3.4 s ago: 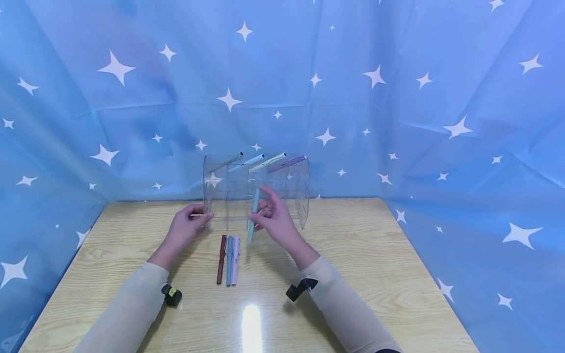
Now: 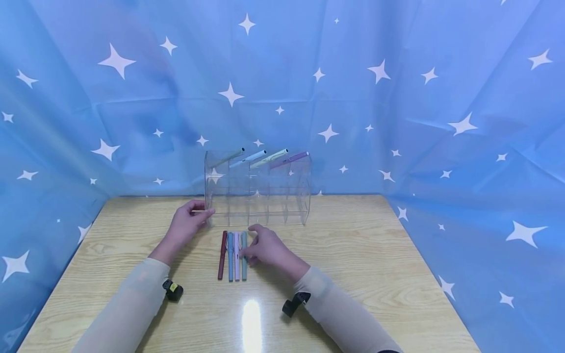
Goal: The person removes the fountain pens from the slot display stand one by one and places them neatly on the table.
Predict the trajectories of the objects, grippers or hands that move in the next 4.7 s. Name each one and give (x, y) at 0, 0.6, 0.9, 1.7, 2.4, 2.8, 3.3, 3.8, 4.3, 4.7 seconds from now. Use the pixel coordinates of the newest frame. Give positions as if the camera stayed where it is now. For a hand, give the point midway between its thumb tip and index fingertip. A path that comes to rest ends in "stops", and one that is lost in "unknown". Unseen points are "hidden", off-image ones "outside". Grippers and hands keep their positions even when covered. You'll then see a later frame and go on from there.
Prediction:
purple fountain pen: (290, 160) (290, 160) (290, 160) (290, 160) (288, 160) (286, 159) (285, 160) (298, 155) (311, 153) (309, 163)
right hand: (251, 240) (273, 205) (289, 187) (302, 157) (292, 159) (291, 160) (290, 160) (303, 152) (315, 150) (314, 157)

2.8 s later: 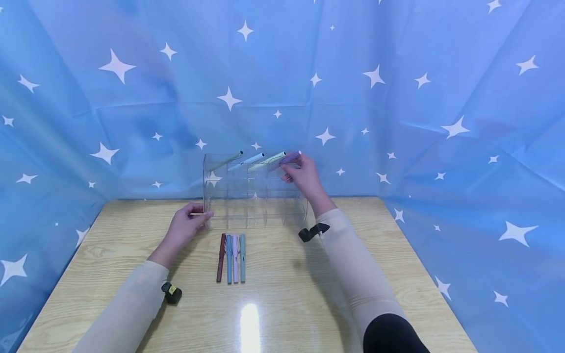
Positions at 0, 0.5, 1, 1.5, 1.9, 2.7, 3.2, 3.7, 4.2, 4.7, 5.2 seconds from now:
purple fountain pen: (284, 162) (283, 163) (295, 157) (309, 156) (306, 165) (298, 183) (290, 195) (274, 220) (262, 239) (256, 254) (253, 257)
right hand: (289, 163) (288, 163) (300, 155) (312, 152) (311, 159) (305, 176) (300, 183) (280, 204) (267, 227) (258, 241) (255, 244)

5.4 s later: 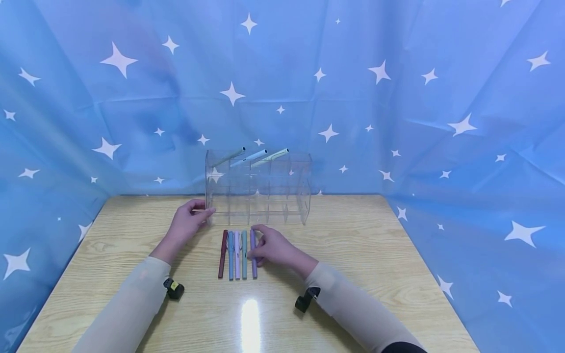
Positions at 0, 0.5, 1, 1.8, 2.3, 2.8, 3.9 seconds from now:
right hand: (256, 241) (256, 241) (266, 223) (292, 162) (282, 156) (275, 157) (276, 154)

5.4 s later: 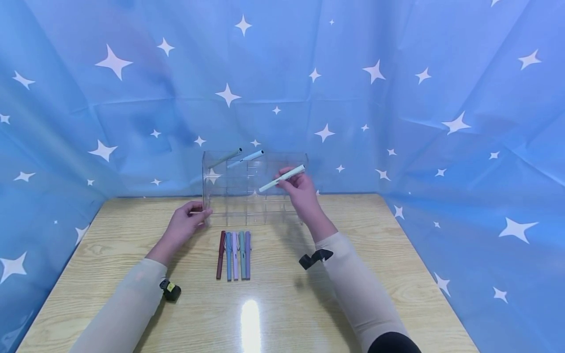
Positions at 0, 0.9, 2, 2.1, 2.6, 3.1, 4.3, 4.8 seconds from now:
pale mint fountain pen: (282, 178) (280, 191) (269, 218) (268, 220) (261, 239) (257, 249) (254, 254) (253, 254)
right hand: (285, 177) (288, 182) (278, 206) (277, 208) (269, 226) (264, 236) (259, 242) (260, 242)

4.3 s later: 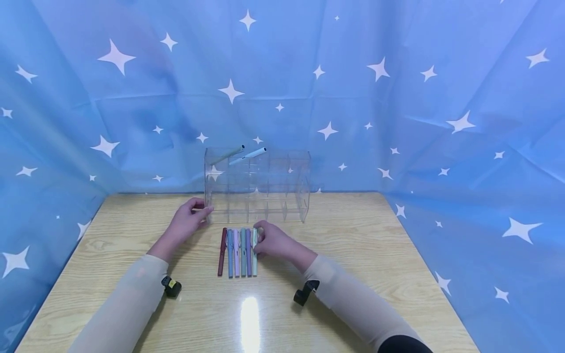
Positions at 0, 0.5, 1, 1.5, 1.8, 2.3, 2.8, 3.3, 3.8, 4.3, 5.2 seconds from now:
light blue fountain pen: (248, 157) (248, 157) (248, 157) (248, 157) (248, 157) (248, 157) (247, 156) (246, 156) (255, 152) (262, 151) (275, 168)
right hand: (261, 240) (262, 239) (264, 237) (267, 202) (273, 168) (263, 150) (255, 154) (253, 154) (263, 149) (270, 149) (283, 165)

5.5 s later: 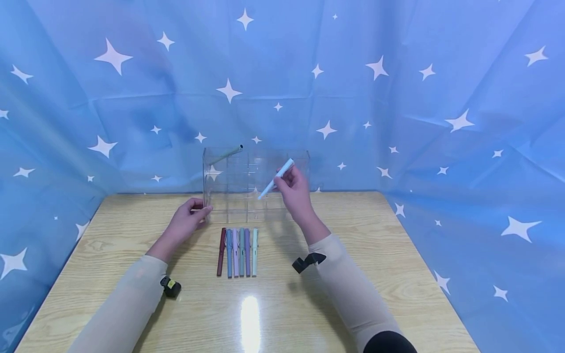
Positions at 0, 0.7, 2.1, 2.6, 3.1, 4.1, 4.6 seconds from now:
light blue fountain pen: (275, 179) (274, 194) (268, 226) (265, 239) (263, 247) (261, 251) (260, 252)
right hand: (282, 175) (280, 191) (273, 212) (269, 225) (267, 234) stops

